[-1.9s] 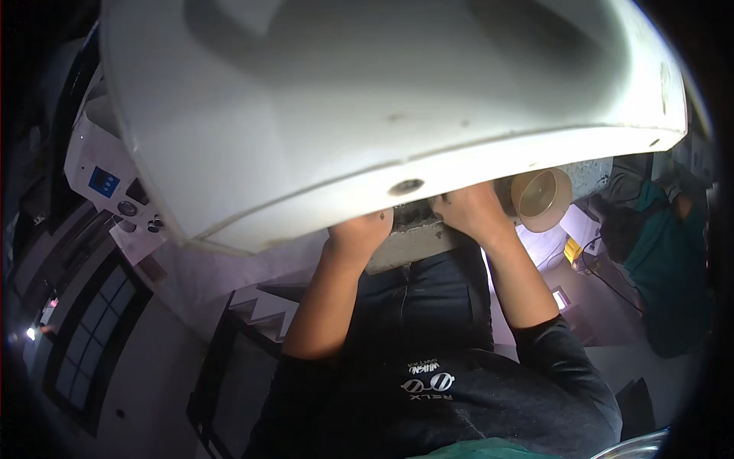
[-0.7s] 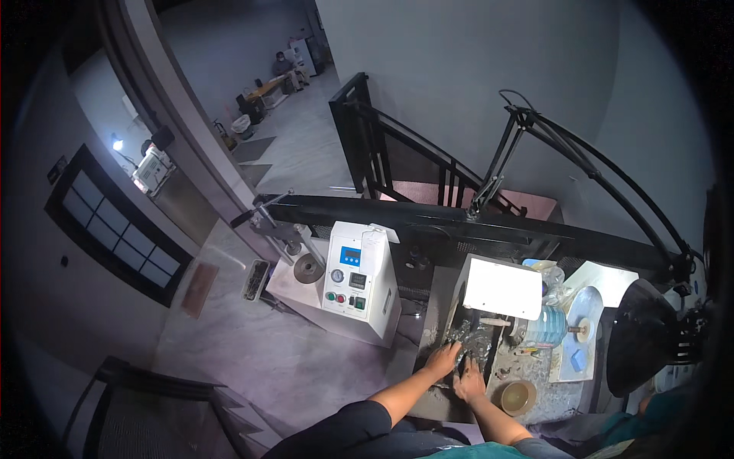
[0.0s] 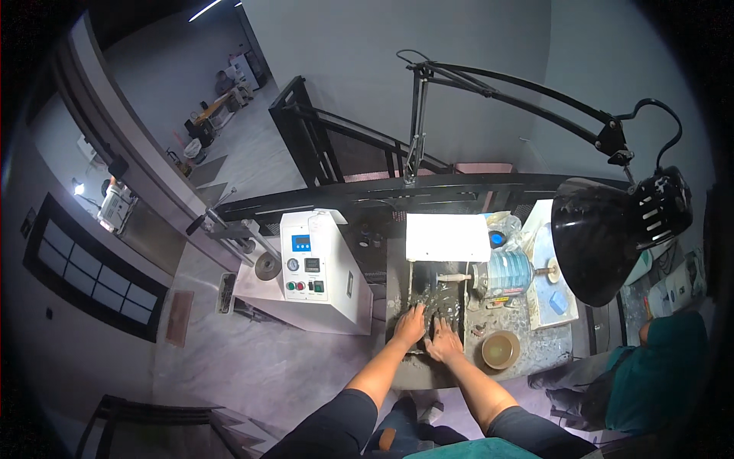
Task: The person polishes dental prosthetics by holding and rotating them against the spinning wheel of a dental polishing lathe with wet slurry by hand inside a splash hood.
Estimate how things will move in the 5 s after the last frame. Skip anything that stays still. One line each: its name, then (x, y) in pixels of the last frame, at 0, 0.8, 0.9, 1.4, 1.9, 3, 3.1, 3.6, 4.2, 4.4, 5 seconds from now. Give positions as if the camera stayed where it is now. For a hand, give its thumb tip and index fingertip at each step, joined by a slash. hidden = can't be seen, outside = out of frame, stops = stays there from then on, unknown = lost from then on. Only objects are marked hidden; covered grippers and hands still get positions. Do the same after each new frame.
slurry-covered pink denture: (422, 313) (420, 315) (420, 316) (423, 314) (424, 301) (405, 310) (408, 310) (426, 304) stops
left hand: (420, 317)/(421, 308) (418, 321)/(422, 309) (418, 319)/(422, 309) (420, 315)/(421, 309) (417, 302)/(415, 295) (400, 310)/(402, 305) (402, 310)/(404, 305) (420, 307)/(421, 298) (419, 299)/(417, 293) stops
right hand: (428, 340)/(441, 318) (426, 348)/(433, 318) (431, 341)/(433, 327) (450, 319)/(453, 304) (438, 303)/(439, 295) (422, 348)/(417, 339) (427, 342)/(420, 338) (442, 307)/(441, 297) (443, 301)/(444, 300) stops

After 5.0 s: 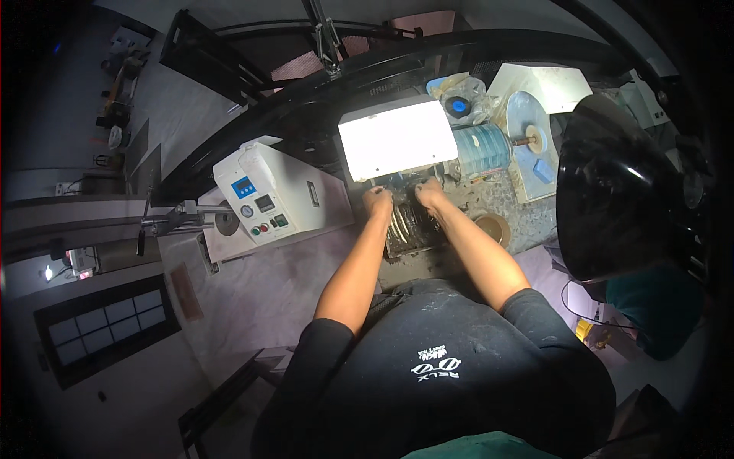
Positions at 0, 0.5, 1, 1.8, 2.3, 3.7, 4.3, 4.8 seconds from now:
left hand: (388, 191)/(385, 185) (388, 191)/(388, 186) (390, 196)/(389, 191) (393, 196)/(389, 189) (403, 200)/(401, 191) (398, 195)/(394, 189) stops

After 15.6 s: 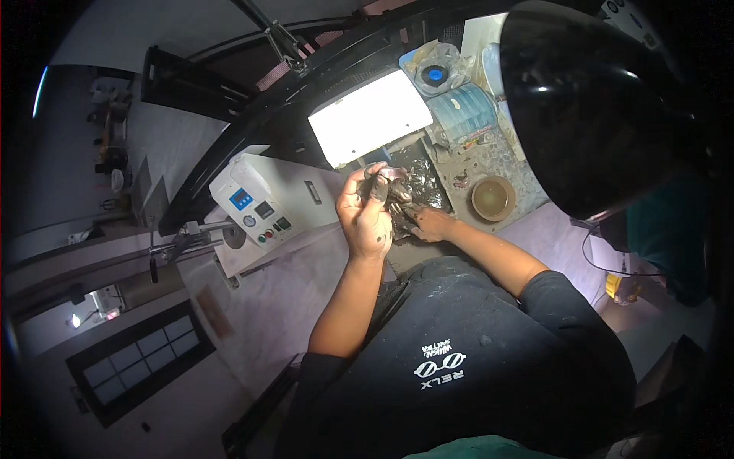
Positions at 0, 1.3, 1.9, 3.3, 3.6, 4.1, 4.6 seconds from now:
slurry-covered pink denture: (392, 182) (397, 201) (382, 200) (382, 185) (383, 179) (390, 178) (389, 178)
left hand: (380, 183)/(378, 170) (377, 203)/(374, 186) (362, 201)/(359, 181) (377, 188)/(378, 179) (382, 181)/(379, 173) stops
right hand: (414, 230)/(409, 209) (397, 217)/(399, 189) (400, 223)/(394, 202) (407, 180)/(400, 165) (407, 177)/(405, 165) (408, 174)/(403, 162) (404, 169)/(402, 160)

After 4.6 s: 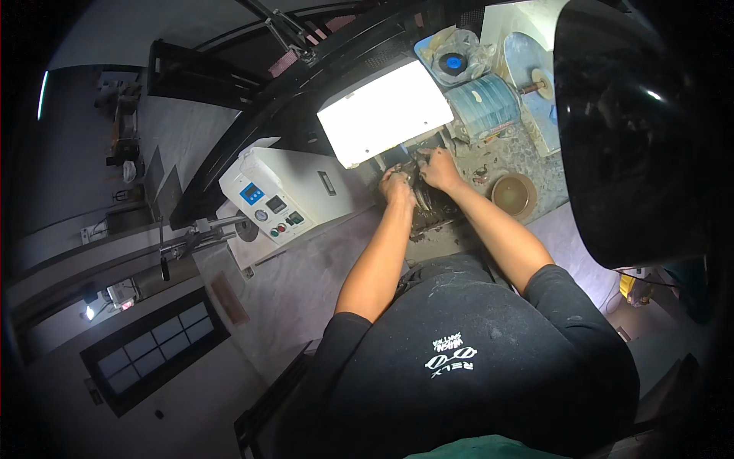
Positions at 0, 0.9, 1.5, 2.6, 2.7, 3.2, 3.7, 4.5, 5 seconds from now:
slurry-covered pink denture: (408, 170) (396, 183) (398, 184) (409, 189) (404, 186) (403, 187) (405, 183) (401, 173) (412, 173)
left hand: (405, 174)/(398, 165) (391, 184)/(391, 179) (399, 185)/(398, 181) (408, 198)/(408, 180) (407, 194)/(405, 179) (410, 191)/(406, 181) (395, 177)/(396, 168) (400, 182)/(397, 165) (409, 181)/(405, 170)
right hand: (424, 162)/(422, 152) (417, 186)/(419, 157) (419, 179)/(412, 173) (417, 176)/(411, 155) (412, 176)/(408, 156) (412, 174)/(410, 168) (413, 191)/(403, 174) (439, 177)/(431, 172) (431, 179)/(421, 161)

